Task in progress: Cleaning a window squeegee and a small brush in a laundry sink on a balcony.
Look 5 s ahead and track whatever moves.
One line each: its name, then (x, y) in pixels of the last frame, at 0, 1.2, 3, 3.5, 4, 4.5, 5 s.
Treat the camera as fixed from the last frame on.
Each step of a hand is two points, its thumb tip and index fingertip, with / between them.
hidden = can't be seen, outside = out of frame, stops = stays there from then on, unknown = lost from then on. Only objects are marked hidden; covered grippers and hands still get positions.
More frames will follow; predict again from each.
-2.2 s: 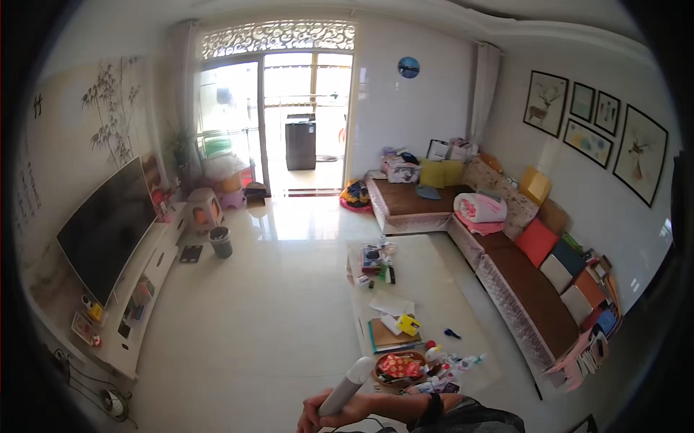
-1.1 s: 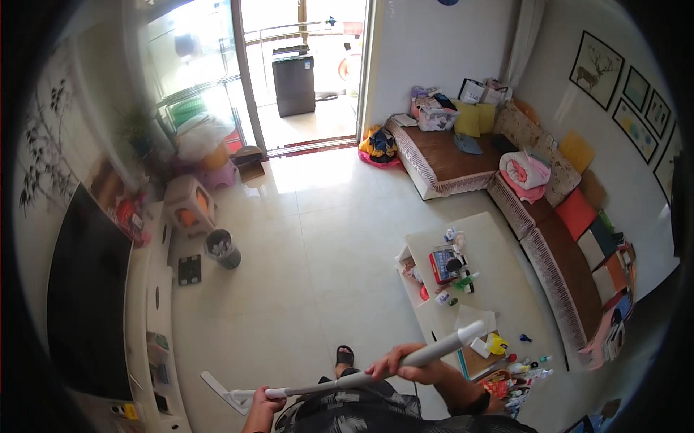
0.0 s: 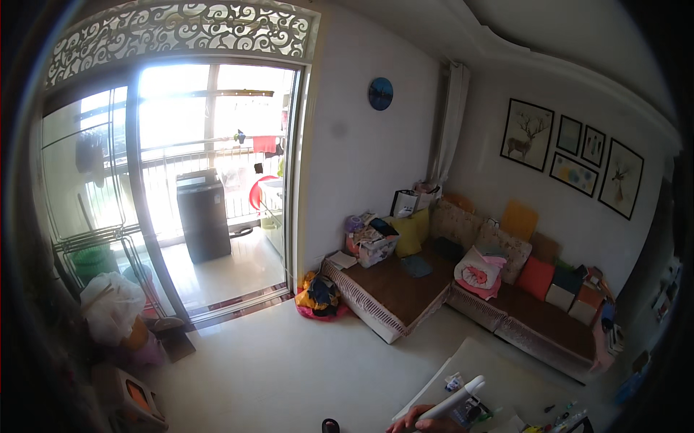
white long-handled sponge mop: (421, 420) (324, 276) (240, 227) (245, 225) (247, 229) stops
left hand: outside (239, 320)/(242, 319) (231, 256)/(232, 256) (233, 252)/(235, 253) (225, 255)/(230, 261) stops
right hand: (420, 424)/(411, 426) (315, 264)/(313, 272) (268, 187)/(267, 191) stops

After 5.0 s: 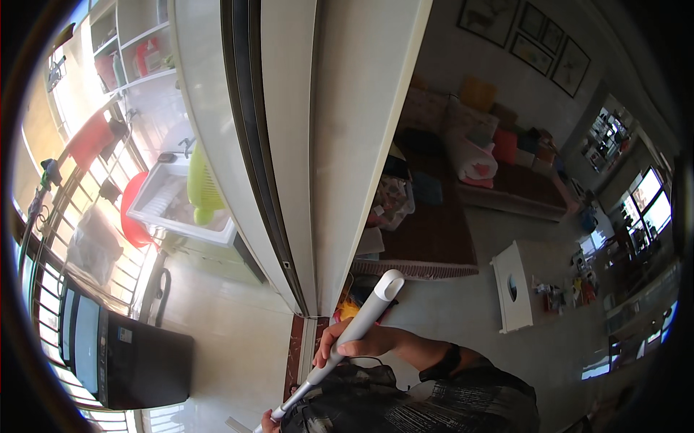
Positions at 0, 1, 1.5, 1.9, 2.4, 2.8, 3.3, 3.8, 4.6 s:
white long-handled sponge mop: (305, 388) (302, 395) (285, 397) (291, 376) (318, 333) (282, 323) (244, 312) (205, 249) (170, 212)
left hand: (268, 407)/(281, 405) (274, 414)/(286, 411) (266, 400)/(275, 398) (242, 372)/(257, 373) (248, 324)/(253, 317) (186, 282)/(191, 285) (190, 257)/(195, 260) (197, 212)/(201, 216) (203, 209)/(208, 216)
right hand: (341, 352)/(330, 358) (336, 363)/(324, 368) (359, 345)/(348, 342) unknown

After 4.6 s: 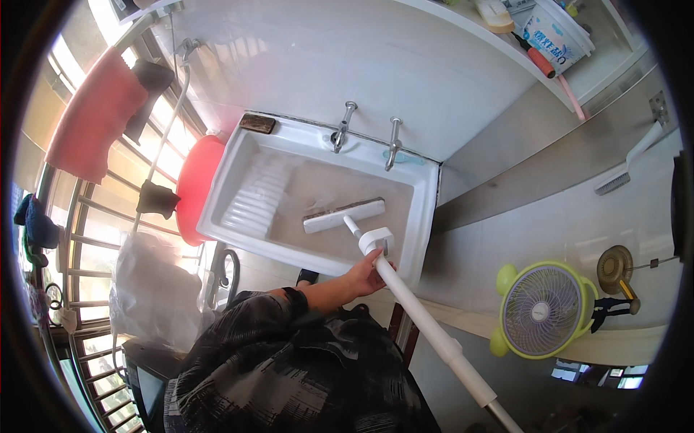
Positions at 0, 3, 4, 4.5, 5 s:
white long-handled sponge mop: (445, 345) (451, 344) (468, 356) (451, 341) (449, 337)
left hand: (380, 249)/(386, 258) (390, 261)/(387, 266) (411, 262)/(408, 266) (387, 241)/(383, 243) (385, 242)/(384, 245)
right hand: outside (555, 421)/(545, 426) unknown

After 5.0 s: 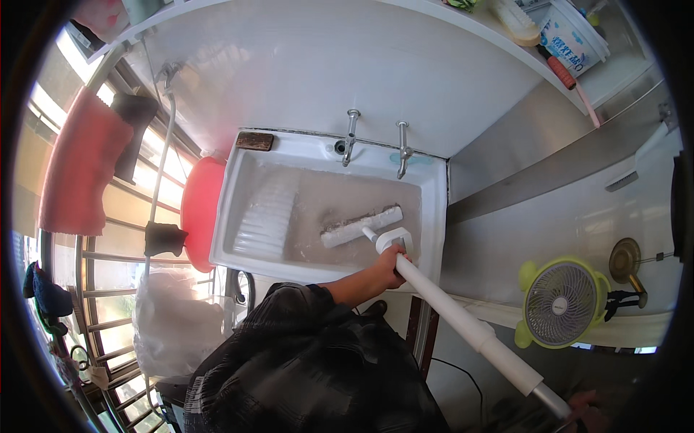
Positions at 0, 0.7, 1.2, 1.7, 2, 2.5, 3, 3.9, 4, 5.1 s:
white long-handled sponge mop: (477, 336) (435, 326) (437, 333) (430, 331) (426, 329) (425, 328) (431, 324) stops
left hand: (404, 249)/(403, 251) (430, 306)/(422, 302) (368, 201)/(354, 152) (373, 189)/(374, 156) (365, 175)/(357, 136) (354, 170)/(343, 156) (355, 176)/(343, 165) (351, 175)/(339, 157) (351, 176)/(339, 158) (336, 185)/(325, 165)
right hand: (585, 407)/(604, 395) (435, 346)/(448, 330) (433, 343)/(439, 337) (428, 338)/(436, 332) (424, 337)/(431, 328) (424, 336)/(430, 326) (430, 336)/(436, 323) (431, 342)/(437, 331) stops

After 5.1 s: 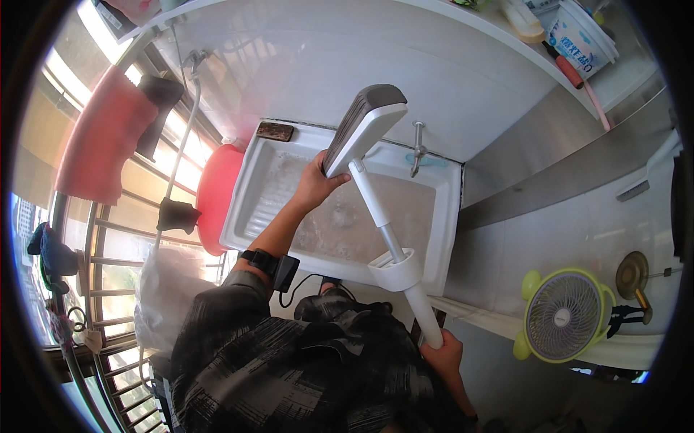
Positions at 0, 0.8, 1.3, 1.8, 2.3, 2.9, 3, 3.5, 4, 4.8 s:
white long-handled sponge mop: (429, 329) (433, 331) (436, 333) (445, 343) (420, 339) (426, 325) (427, 324) (427, 325) (432, 344) (436, 339)
left hand: (349, 177)/(341, 157) (353, 181)/(344, 173) (338, 200)/(334, 188) (373, 222)/(385, 206) (400, 283)/(411, 274) (362, 291)/(371, 285) (359, 291)/(369, 284) (406, 228)/(416, 218) (340, 205)/(335, 193) (397, 197)/(391, 163)
right hand: (424, 344)/(432, 333) (424, 348)/(434, 340) (430, 348)/(439, 338) (435, 358)/(442, 351) (420, 359)/(430, 346) (416, 356)/(432, 344) (415, 357)/(429, 347) (422, 354)/(427, 351) (419, 356)/(426, 349) (423, 346)/(432, 350)

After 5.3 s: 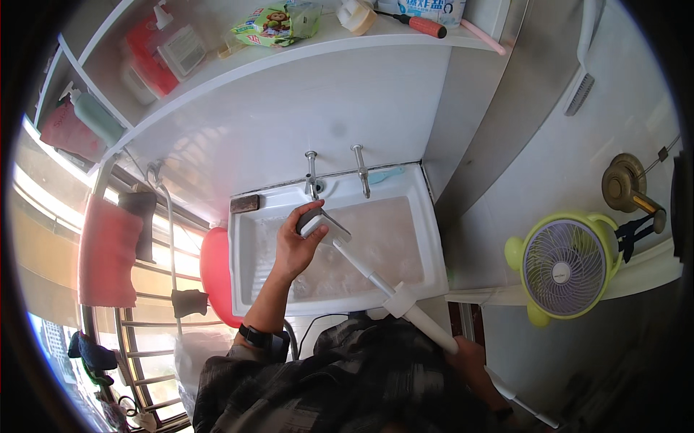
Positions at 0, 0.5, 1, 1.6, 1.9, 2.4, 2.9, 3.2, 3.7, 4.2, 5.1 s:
left hand: (326, 228)/(318, 205) (323, 235)/(303, 207) (322, 239)/(308, 220) (324, 229)/(313, 214) (332, 223)/(322, 209) (324, 223)/(316, 212) (321, 231)/(308, 213) (312, 222)/(306, 213) (312, 227)/(303, 216) (313, 226)/(306, 215) (317, 267)/(312, 258)
right hand: (445, 349)/(452, 347) (442, 354)/(446, 347) (441, 357)/(444, 348) (440, 353)/(444, 342) (442, 354)/(446, 343) (438, 358)/(442, 345) (443, 357)/(447, 345) (438, 358)/(443, 347) (437, 360)/(441, 349) (435, 362)/(440, 350) (437, 350)/(446, 338)

